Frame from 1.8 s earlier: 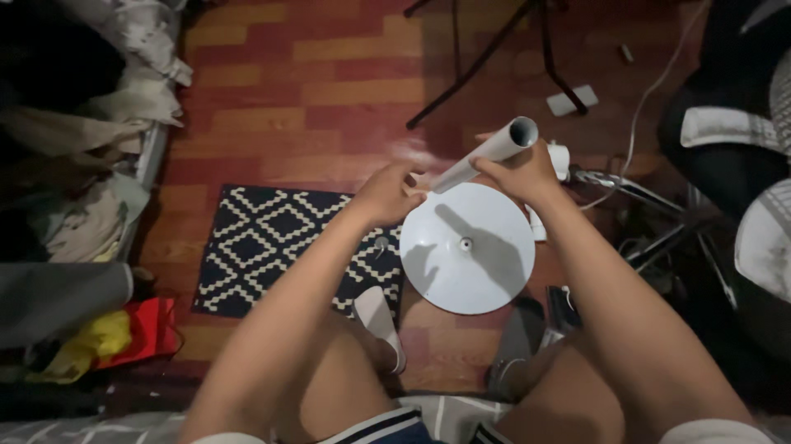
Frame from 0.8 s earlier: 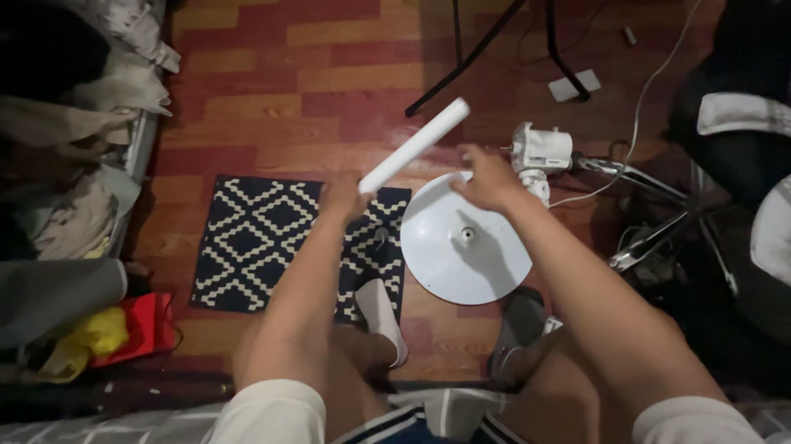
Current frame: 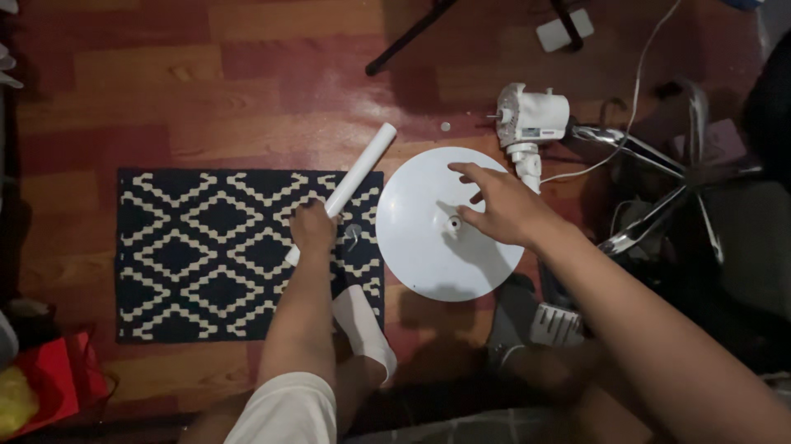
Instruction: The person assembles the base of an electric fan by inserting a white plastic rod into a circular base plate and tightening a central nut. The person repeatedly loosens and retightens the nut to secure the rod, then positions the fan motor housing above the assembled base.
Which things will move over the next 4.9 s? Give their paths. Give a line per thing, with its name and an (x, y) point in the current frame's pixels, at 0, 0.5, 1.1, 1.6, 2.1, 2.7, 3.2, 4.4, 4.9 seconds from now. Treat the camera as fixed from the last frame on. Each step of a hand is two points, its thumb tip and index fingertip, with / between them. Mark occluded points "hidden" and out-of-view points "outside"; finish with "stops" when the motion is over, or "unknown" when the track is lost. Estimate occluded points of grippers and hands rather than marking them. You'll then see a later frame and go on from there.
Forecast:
white plastic tube: (341, 195) outside outside outside outside outside outside (319, 212) (327, 195)
left hand: (337, 218)/(321, 212) (369, 208)/(353, 163) (485, 364)/(441, 221) (577, 391)/(538, 247) (574, 376)/(532, 241) (567, 376)/(527, 248) (473, 311)/(424, 209) (262, 242)/(226, 191) (250, 250)/(225, 194)
right hand: (459, 213)/(451, 166) (454, 223)/(447, 160) (618, 275)/(695, 149) (728, 345)/outside (721, 334)/(766, 248) (710, 330)/(743, 244) (680, 327)/(715, 244) (349, 206)/(352, 196) (331, 176)/(343, 189)

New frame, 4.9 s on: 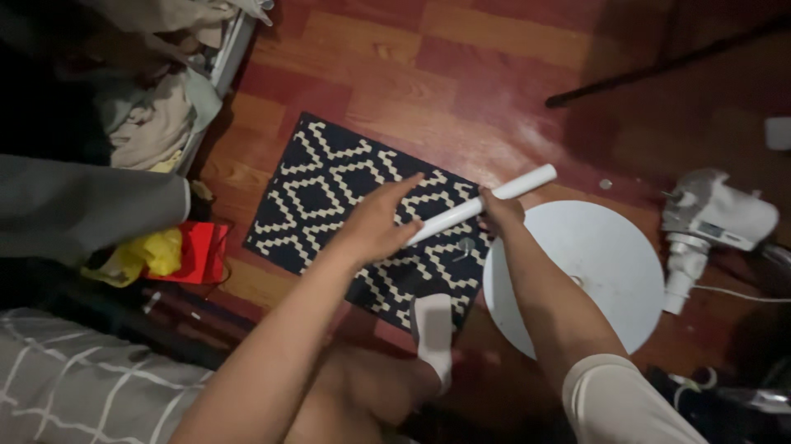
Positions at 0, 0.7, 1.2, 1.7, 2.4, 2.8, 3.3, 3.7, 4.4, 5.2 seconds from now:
white plastic tube: (477, 206) (563, 200) (679, 357) (670, 379) (650, 361) (647, 348) (647, 359) (641, 357) (655, 329) (651, 310)
round white fan base plate: (575, 281) (575, 281) (575, 281) (575, 281) (575, 281) (575, 281) (575, 281) (575, 281) (575, 281) (556, 290)
left hand: (418, 226)/(418, 175) (462, 235)/(466, 180) (509, 257)/(525, 207) (555, 282)/(576, 227) (568, 298)/(590, 245) (590, 314)/(618, 269) (542, 305)/(567, 260) (527, 306)/(553, 261) (503, 288)/(503, 257) (493, 280)/(485, 267)
right hand: (481, 190)/(485, 205) (544, 195)/(559, 197) (628, 313)/(655, 298) (615, 335)/(635, 316) (600, 328)/(617, 315) (597, 316)/(619, 302) (596, 316)/(624, 301) (596, 315)/(623, 296) (603, 310)/(632, 298) (601, 303)/(627, 286)

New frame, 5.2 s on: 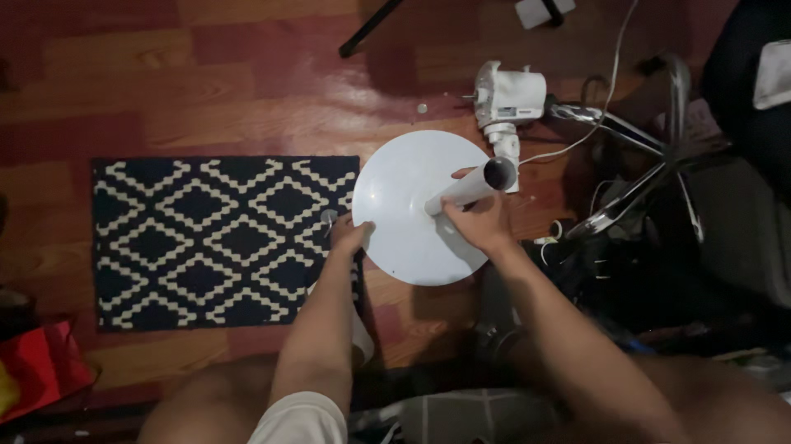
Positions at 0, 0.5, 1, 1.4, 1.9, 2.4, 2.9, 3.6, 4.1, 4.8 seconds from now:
white plastic tube: (463, 191) (506, 176) (553, 178) (515, 181) (507, 201) (505, 204) (510, 210) (519, 206) (526, 199) (520, 196)
round white fan base plate: (428, 207) (436, 214) (418, 208) (380, 206) (363, 209) (369, 203) (383, 200) (400, 197) (419, 198) (414, 203)
metal locking bolt with washer: (329, 220) (329, 220) (329, 220) (329, 220) (329, 220) (329, 220) (329, 220) (329, 220) (331, 227) (340, 205)
left hand: (372, 225)/(362, 216) (366, 215)/(359, 214) (362, 195)/(355, 199) (355, 193)/(340, 194) (329, 185)/(320, 181) (338, 177)/(328, 185) (372, 171)/(360, 172) (323, 230)/(319, 216) (335, 239)/(319, 219) (337, 205)/(340, 194)
right hand: (444, 203)/(458, 179) (482, 188)/(502, 169) (534, 177)/(535, 173) (511, 172)/(507, 176) (436, 220)/(431, 186) (428, 215)/(432, 197) (432, 219)/(433, 197) (433, 209)/(434, 194) (448, 211)/(447, 192) (445, 214)/(446, 193)

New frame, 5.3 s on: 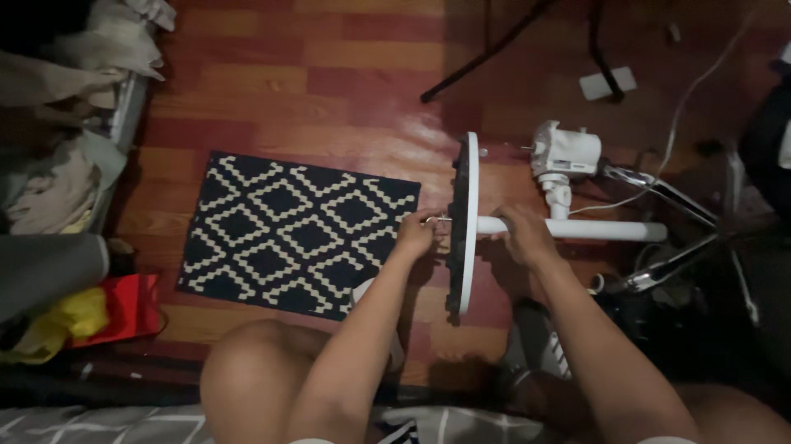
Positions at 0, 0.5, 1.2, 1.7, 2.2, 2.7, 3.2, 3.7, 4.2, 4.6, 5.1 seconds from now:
white plastic tube: (567, 228) (575, 233) (570, 236) (565, 238) (569, 240) (568, 241) (566, 240) (568, 243) (566, 236) (566, 246) (568, 240)
metal locking bolt with washer: (436, 220) (447, 221) (455, 227) stops
left hand: (437, 218)/(444, 212) (442, 221)/(446, 216) (454, 227)/(458, 222) (449, 225)/(456, 223) (453, 229)/(454, 225) (454, 226)/(456, 225) (452, 232)/(456, 230) (452, 222)/(453, 222) (458, 225)/(456, 208) (461, 229)/(465, 219) (451, 235)/(457, 227)
right hand: (495, 234)/(496, 219) (511, 237)/(505, 217) (503, 240)/(500, 220) (496, 239)/(496, 223) (498, 240)/(499, 222) (502, 242)/(501, 221) stops

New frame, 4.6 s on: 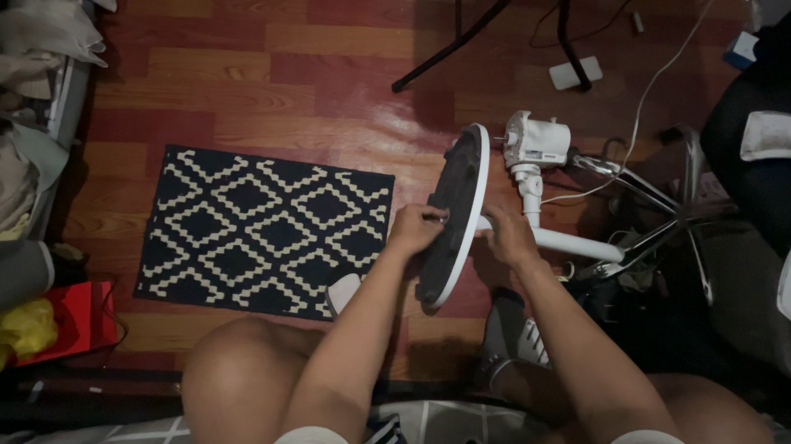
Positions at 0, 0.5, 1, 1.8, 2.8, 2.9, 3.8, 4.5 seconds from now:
left hand: (443, 223)/(447, 212) (432, 229)/(438, 221) (429, 219)/(433, 214) (445, 222)/(445, 213) (430, 220)/(434, 213) (429, 218)/(430, 209) (441, 212)/(442, 218) (429, 223)/(431, 213)

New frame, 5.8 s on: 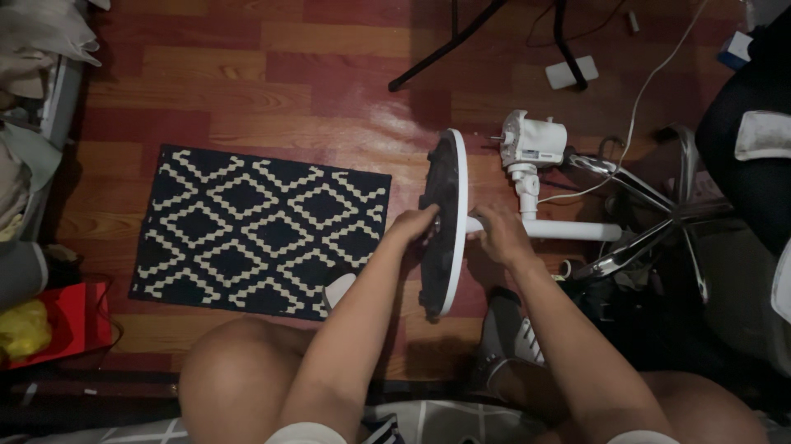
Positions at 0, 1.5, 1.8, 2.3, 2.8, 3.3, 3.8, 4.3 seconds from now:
left hand: (438, 207)/(430, 226) (429, 223)/(421, 232) (432, 217)/(430, 216) (438, 209)/(431, 223) (429, 231)/(428, 226) (429, 227)/(436, 214) (435, 218)/(429, 233) (433, 220)/(430, 212)

